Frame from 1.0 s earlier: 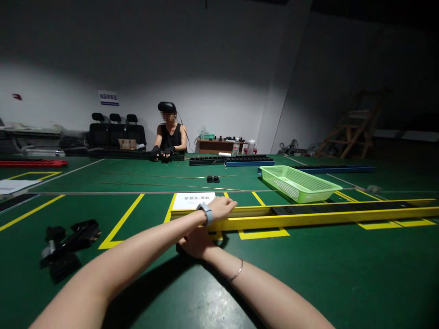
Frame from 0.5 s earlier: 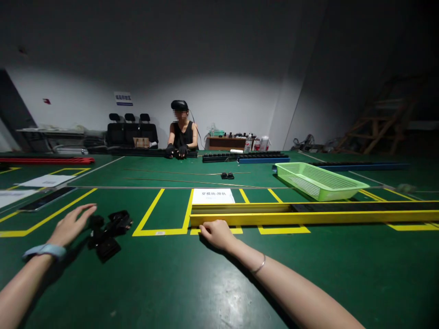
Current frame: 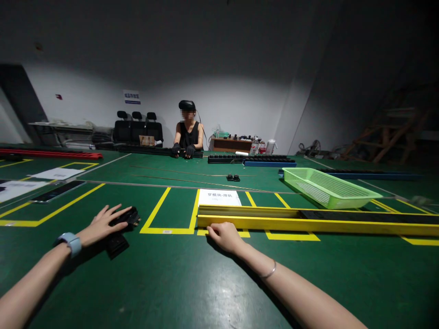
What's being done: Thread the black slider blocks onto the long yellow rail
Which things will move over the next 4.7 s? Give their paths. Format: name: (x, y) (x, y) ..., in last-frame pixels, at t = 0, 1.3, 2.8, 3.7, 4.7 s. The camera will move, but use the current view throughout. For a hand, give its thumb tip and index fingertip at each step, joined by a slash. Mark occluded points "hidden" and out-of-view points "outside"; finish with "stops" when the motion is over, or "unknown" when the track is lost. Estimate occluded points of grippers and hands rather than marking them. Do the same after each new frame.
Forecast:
pile of black slider blocks: hidden (170, 206) (171, 197) stops

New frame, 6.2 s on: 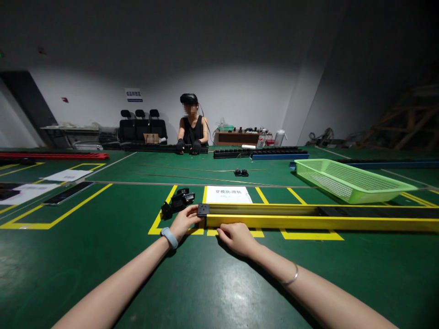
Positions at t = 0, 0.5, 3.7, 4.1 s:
black slider block: (204, 210) (206, 211) hidden (239, 210)

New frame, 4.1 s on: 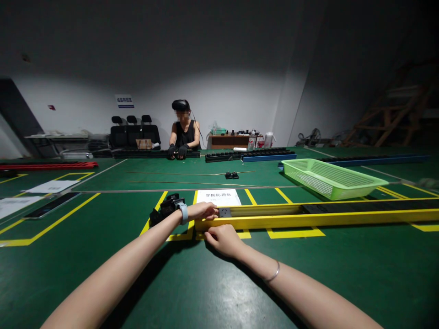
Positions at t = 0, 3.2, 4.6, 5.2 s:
black slider block: (224, 213) (263, 211) (280, 211) (290, 210)
left hand: (219, 210)/(213, 217) (245, 220)/(241, 216) (276, 212)/(266, 221) (285, 211)/(276, 223)

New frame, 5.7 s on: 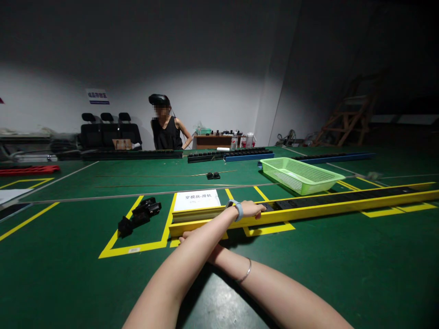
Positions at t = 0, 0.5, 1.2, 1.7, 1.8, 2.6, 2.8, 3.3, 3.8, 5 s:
long yellow rail: (296, 208) (296, 208) (296, 208) (296, 208) (296, 208) (281, 223) (266, 226) (251, 227) (250, 223) (255, 222)
black slider block: (268, 207) (273, 206) (280, 206) (221, 226) stops
left hand: (266, 209)/(258, 221) (274, 208)/(266, 220) (279, 207)/(268, 221) (200, 224)/(202, 224) (196, 224)/(198, 219) (168, 234)/(171, 230) (145, 242)/(150, 237) (113, 246)/(118, 241) stops

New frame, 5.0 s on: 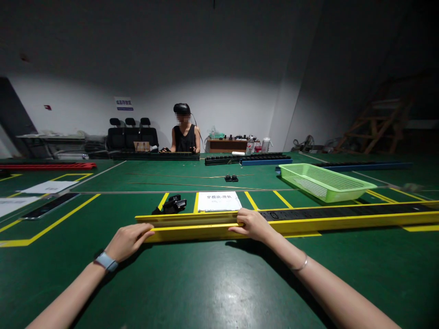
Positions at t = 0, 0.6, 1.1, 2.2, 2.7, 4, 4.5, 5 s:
black slider block: hidden hidden hidden (154, 210) (182, 207) (184, 212) stops
left hand: (152, 234)/(154, 230) (153, 233)/(154, 230) (191, 227)/(192, 227) (160, 217)/(161, 205) (184, 215)/(183, 203) (184, 219)/(185, 207) stops
right hand: (231, 229)/(242, 229) (234, 221)/(244, 226) (215, 268)/(215, 276) (226, 248)/(219, 255) stops

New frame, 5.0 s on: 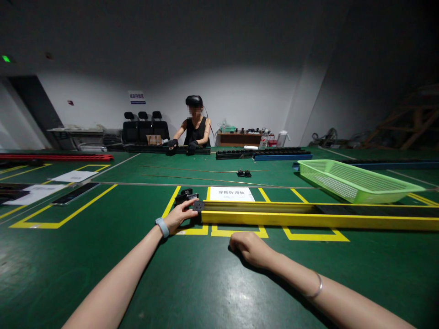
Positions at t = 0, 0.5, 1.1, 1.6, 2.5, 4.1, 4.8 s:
black slider block: (198, 206) (201, 206) (204, 206) (206, 206) (207, 207) hidden (221, 207)

